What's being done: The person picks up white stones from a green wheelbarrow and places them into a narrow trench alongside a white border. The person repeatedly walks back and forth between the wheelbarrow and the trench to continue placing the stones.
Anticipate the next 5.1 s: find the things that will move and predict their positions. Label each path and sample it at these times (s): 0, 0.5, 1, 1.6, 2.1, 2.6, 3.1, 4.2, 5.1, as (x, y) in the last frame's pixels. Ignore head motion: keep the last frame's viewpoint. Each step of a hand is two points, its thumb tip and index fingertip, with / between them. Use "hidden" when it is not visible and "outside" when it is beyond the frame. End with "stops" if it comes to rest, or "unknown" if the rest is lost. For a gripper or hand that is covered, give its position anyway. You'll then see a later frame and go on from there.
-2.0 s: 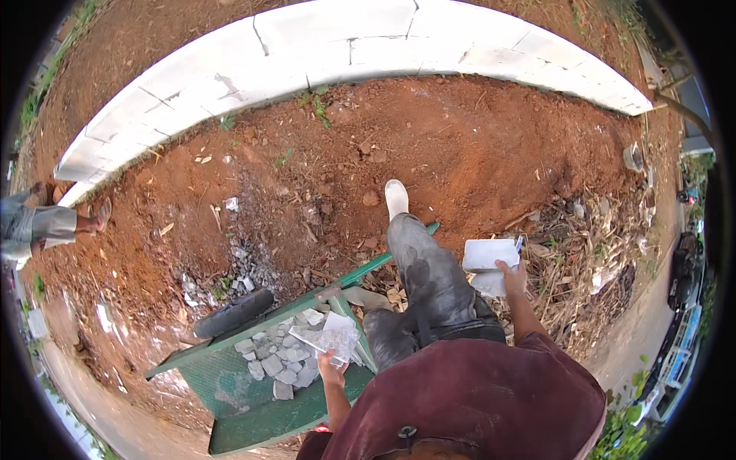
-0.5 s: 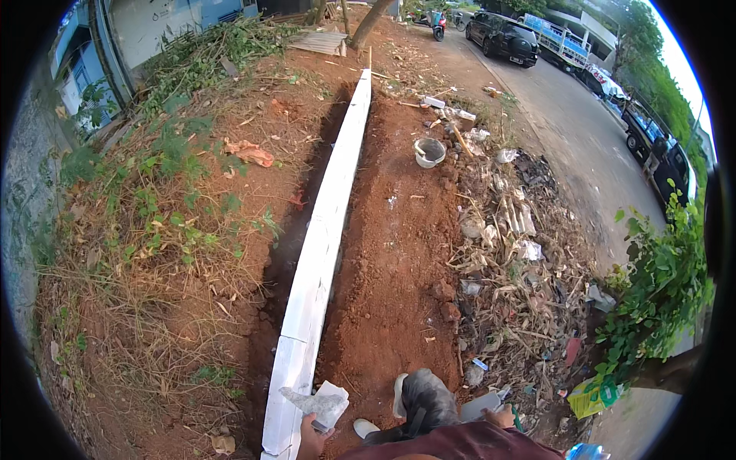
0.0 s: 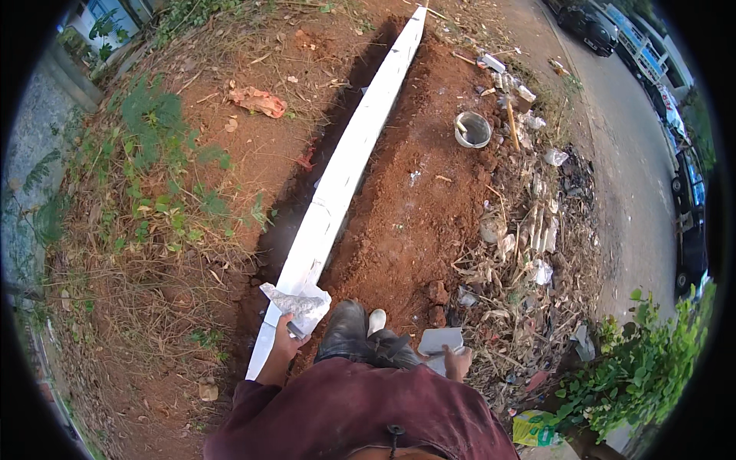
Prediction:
bunch of flat white stones with a long pointed slab: (299, 306) (334, 204) (359, 157) (409, 124) (360, 49) (370, 18) (378, 18) hidden hidden
pair of squarish white stones: (440, 346) (470, 181) (396, 48) (371, 38) hidden hidden hidden hidden hidden
left hand: (289, 315)/(296, 313) (334, 208)/(331, 213) (367, 155)/(356, 170) (420, 114)/(412, 136) (380, 50)/(353, 53) (382, 25)/(361, 22) (385, 24)/(361, 22) (481, 176)/(486, 185) (463, 242)/(467, 245)
right hand: (444, 347)/(464, 348) (476, 183)/(496, 171) (405, 49)/(396, 35) (383, 47)/(373, 41) (462, 89)/(464, 89) (467, 94)/(471, 95) (469, 94)/(472, 94) (382, 125)/(376, 124) (446, 345)/(438, 351)

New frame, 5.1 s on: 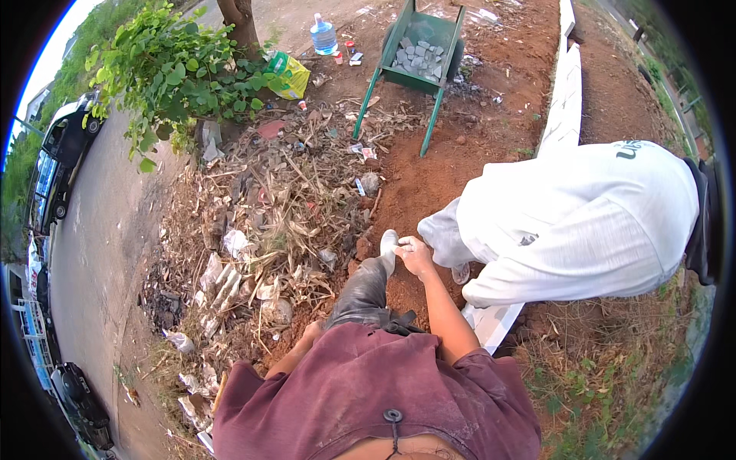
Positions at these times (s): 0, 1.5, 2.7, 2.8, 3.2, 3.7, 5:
stack of jagged white stones: hidden hidden (425, 84) (426, 77) (434, 69) (433, 72) (428, 60)
bunch of small flat grey-white stones: hidden hidden (397, 82) (397, 82) (397, 82) (393, 80) (402, 61)
left hand: (331, 328)/(326, 322) (365, 100)/(360, 104) (398, 80)/(396, 71) (396, 80)/(395, 72) (395, 81)/(396, 76) (394, 82)/(395, 80) (402, 56)/(399, 61)
right hand: (395, 248)/(401, 242) (445, 79)/(449, 82) (424, 86)/(428, 82) (426, 79)/(432, 76) (429, 67)/(442, 71) (430, 68)/(441, 74) (430, 57)/(434, 66)

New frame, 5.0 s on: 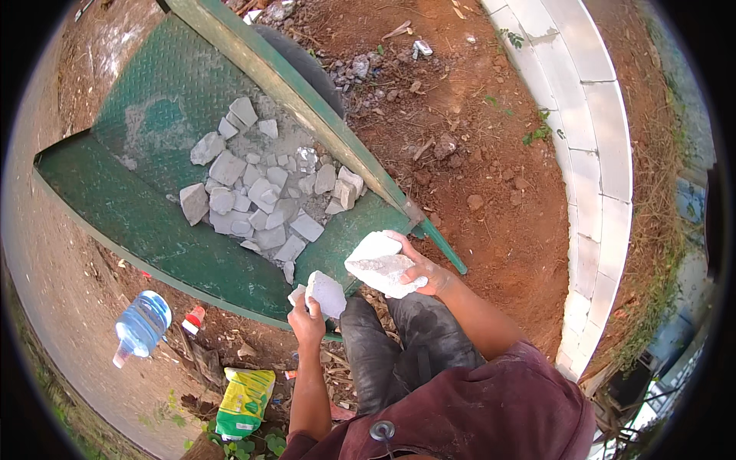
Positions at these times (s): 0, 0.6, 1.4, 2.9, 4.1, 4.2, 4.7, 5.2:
stack of jagged white stones: (383, 264) (542, 341) (624, 236) (609, 2) outside outside (618, 7) (624, 16)
bunch of small flat grey-white stones: (321, 294) (337, 303) (478, 249) outside outside hidden hidden hidden
left hand: (310, 297)/(308, 292) (328, 294)/(316, 296) (491, 236)/(459, 251) unknown
right hand: (407, 280)/(386, 234) (549, 360)/(549, 335) (634, 252)/(623, 230) (626, 13)/(605, 13) outside/(603, 0) outside/(608, 2) (628, 10)/(619, 26) (634, 20)/(623, 34)

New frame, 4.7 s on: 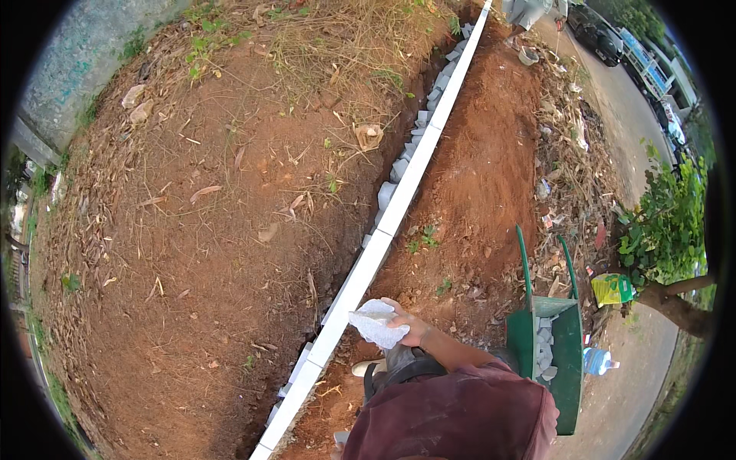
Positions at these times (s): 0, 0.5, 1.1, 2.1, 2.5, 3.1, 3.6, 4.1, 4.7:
stack of jagged white stones: (377, 323) (383, 314) (364, 322) (364, 307) (443, 104) (409, 322) (442, 274) (441, 177) (512, 164)
bunch of small flat grey-white stones: (342, 439) hidden hidden (355, 432) (357, 435) (323, 406) (334, 343) (387, 246) (400, 189)
left hand: (336, 386)/(333, 392) (342, 350)/(337, 358) (341, 360)/(338, 368) (349, 393)/(350, 402) (354, 419)/(356, 427) (318, 406)/(316, 414) (321, 337)/(324, 347) (374, 240)/(370, 249) (395, 177)/(389, 190)
right hand: (391, 325)/(380, 299) (395, 313)/(384, 290) (373, 320)/(362, 297) (378, 303)/(363, 282) (459, 113)/(462, 89) (424, 330)/(429, 301) (459, 279)/(457, 261) (456, 175)/(451, 173) (526, 165)/(520, 163)

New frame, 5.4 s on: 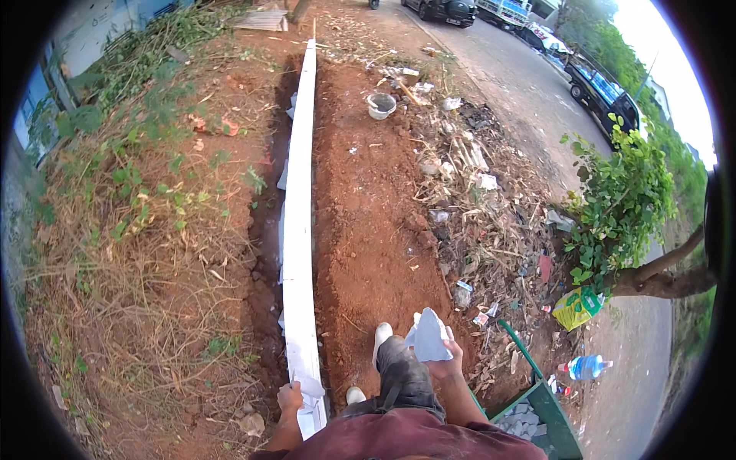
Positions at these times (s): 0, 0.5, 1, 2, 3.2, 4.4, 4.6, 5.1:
stack of jagged white stones: (430, 337) (408, 181) (370, 103) hidden hidden hidden hidden hidden
bunch of small flat grey-white stones: (308, 393) (297, 302) (311, 215) (333, 113) hidden hidden hidden hidden
left hand: (295, 382)/(294, 388) (289, 288)/(286, 304) (305, 205)/(300, 220) (327, 108)/(335, 118) (340, 91)/(338, 101) (433, 176)/(430, 171) (438, 195)/(437, 190) (500, 262)/(497, 259)
right hand: (448, 342)/(442, 323) (423, 179)/(422, 181) (381, 95)/(376, 100) (310, 62)/(312, 65) (404, 120)/(412, 123) (373, 242)/(364, 246) (384, 282)/(375, 284) (394, 310)/(387, 306)

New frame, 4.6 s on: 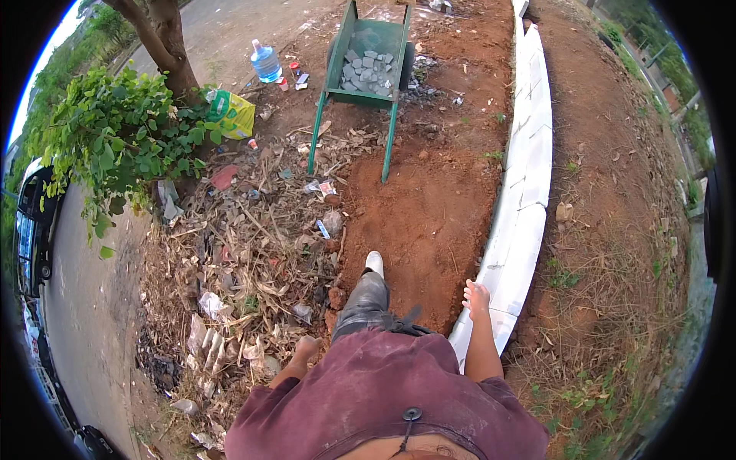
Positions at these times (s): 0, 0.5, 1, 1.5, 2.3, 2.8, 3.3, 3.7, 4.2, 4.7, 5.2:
large chunky white stone: hidden hidden hidden (357, 58) (357, 58) (357, 58) (355, 61) (353, 68) (357, 69) (377, 87) (374, 79)
rough oblong white stone: hidden hidden hidden (375, 54) (375, 54) (364, 65) (357, 51) (357, 51) (357, 51) (357, 51) (365, 68)
left hand: (322, 339)/(315, 345) (321, 220)/(315, 226) (336, 203)/(333, 210) (318, 113)/(314, 119) (343, 55)/(338, 52) (342, 56)/(336, 54) (344, 56)/(339, 53) (342, 57)/(337, 54) (341, 56)/(335, 51) (363, 75)/(358, 64) (362, 82)/(357, 67)
right hand: (468, 280)/(470, 284) (449, 254)/(451, 262) (428, 139)/(435, 141) (397, 103)/(401, 108) (388, 56)/(399, 57) (366, 79)/(372, 80) (354, 61)/(358, 58) (356, 73)/(356, 64) (354, 74)/(363, 67) (374, 85)/(382, 90) (371, 79)/(382, 75)

